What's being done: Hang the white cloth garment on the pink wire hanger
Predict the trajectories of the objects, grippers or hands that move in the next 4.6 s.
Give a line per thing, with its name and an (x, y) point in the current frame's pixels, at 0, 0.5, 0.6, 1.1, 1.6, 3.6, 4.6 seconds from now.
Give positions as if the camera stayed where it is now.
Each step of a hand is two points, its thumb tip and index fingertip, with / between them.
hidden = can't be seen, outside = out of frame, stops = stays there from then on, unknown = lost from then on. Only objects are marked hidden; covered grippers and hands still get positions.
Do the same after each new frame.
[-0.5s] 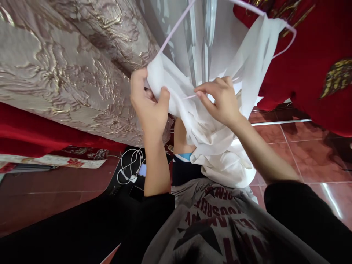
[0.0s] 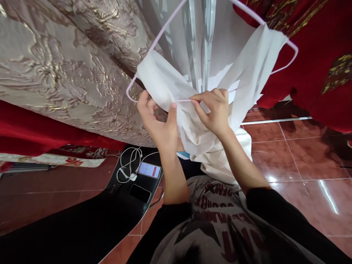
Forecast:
white cloth garment: (208, 143) (209, 140) (208, 139) (204, 134) (209, 139) (219, 130) (203, 136)
pink wire hanger: (209, 96) (210, 97) (210, 96) (210, 97) (202, 97) (208, 97) (218, 96)
left hand: (176, 103)/(156, 95) (170, 91)/(167, 90) (164, 90)/(163, 81) (87, 66)/(97, 48) (157, 96)/(170, 102) (158, 95)/(169, 111) (134, 102)/(141, 101)
right hand: (193, 100)/(191, 101) (194, 102)/(192, 103) (194, 102)/(192, 103) (196, 101)/(193, 102) (193, 103)/(189, 102) outside (229, 92)/(222, 93)

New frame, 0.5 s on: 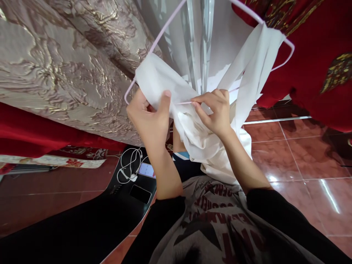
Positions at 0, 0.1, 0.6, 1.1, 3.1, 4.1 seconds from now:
white cloth garment: (208, 141) (207, 140) (203, 134) (208, 139) (218, 131) (201, 137)
pink wire hanger: (209, 98) (209, 97) (208, 97) (200, 97) (206, 98) (216, 97)
left hand: (168, 92)/(166, 90) (163, 90)/(161, 82) (84, 68)/(94, 50) (156, 97)/(169, 103) (157, 96)/(167, 111) (133, 104)/(140, 102)
right hand: (193, 103)/(191, 104) (193, 102)/(191, 104) (194, 102)/(192, 103) (192, 103)/(187, 102) outside (228, 92)/(221, 93)

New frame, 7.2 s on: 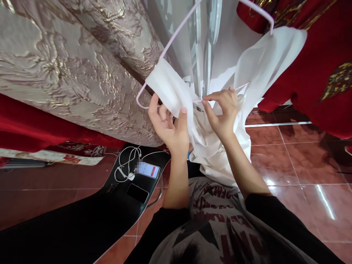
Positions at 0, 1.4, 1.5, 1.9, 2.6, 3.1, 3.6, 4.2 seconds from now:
white cloth garment: (215, 145) (210, 143) (210, 141) (213, 137) (218, 134) (227, 129) (222, 135) (220, 139)
pink wire hanger: (215, 97) (201, 99) (200, 99) (205, 99) (208, 100) (211, 97) (220, 98) (223, 96)
left hand: (185, 108)/(159, 93) (167, 102)/(175, 100) (168, 102)/(175, 101) (167, 97)/(175, 103) (167, 97)/(175, 103) (170, 97)/(175, 104) (171, 97)/(178, 106) (178, 98)/(183, 105)
right hand: (204, 102)/(203, 102) (200, 112)/(194, 101) (212, 111)/(208, 96) (234, 99)/(243, 86) (267, 78)/(271, 101) (328, 1)/outside (309, 86)/(293, 91) (265, 97)/(259, 99)

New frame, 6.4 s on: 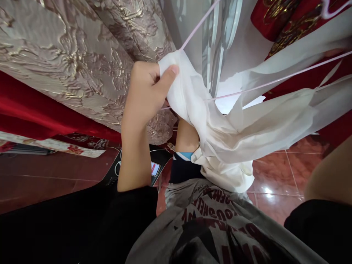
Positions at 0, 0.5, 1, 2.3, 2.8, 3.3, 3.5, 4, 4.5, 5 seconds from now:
white cloth garment: (228, 136) (227, 132) (221, 136) (213, 139) (216, 142) (226, 137) (225, 138) (227, 137) (227, 136) (226, 140)
pink wire hanger: (237, 93) (226, 95) (225, 91) (214, 102) (212, 101) (213, 103) (213, 103) (216, 105) (214, 104) (227, 104)
left hand: (175, 64)/(162, 90) (170, 64)/(161, 89) (171, 70)/(163, 85) (118, 69)/(109, 43) (164, 99)/(167, 92) (177, 96)/(183, 103) (177, 97)/(185, 104) (175, 96)/(183, 106) (177, 99)/(184, 106) (180, 99)/(188, 107)

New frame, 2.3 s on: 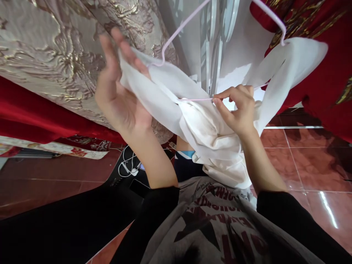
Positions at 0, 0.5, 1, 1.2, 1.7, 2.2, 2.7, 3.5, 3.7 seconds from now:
white cloth garment: (215, 136) (218, 139) (228, 133) (227, 134) (229, 133) (229, 132) (229, 136) (212, 134) (213, 134)
pink wire hanger: (215, 98) (212, 96) (213, 98) (214, 99) (216, 100) (215, 99) (228, 98) (230, 99) (226, 100)
left hand: (115, 67)/(104, 39) (163, 96)/(166, 89) (176, 93)/(183, 100) (176, 93)/(185, 101) (175, 92)/(183, 103) (176, 96)/(184, 103) (180, 96)/(188, 103) (147, 98)/(136, 70) (170, 85)/(176, 46)
right hand: (215, 100)/(216, 101) (210, 98)/(211, 99) (274, 90)/(271, 81) (258, 91)/(254, 99) (286, 51)/(278, 69) unknown

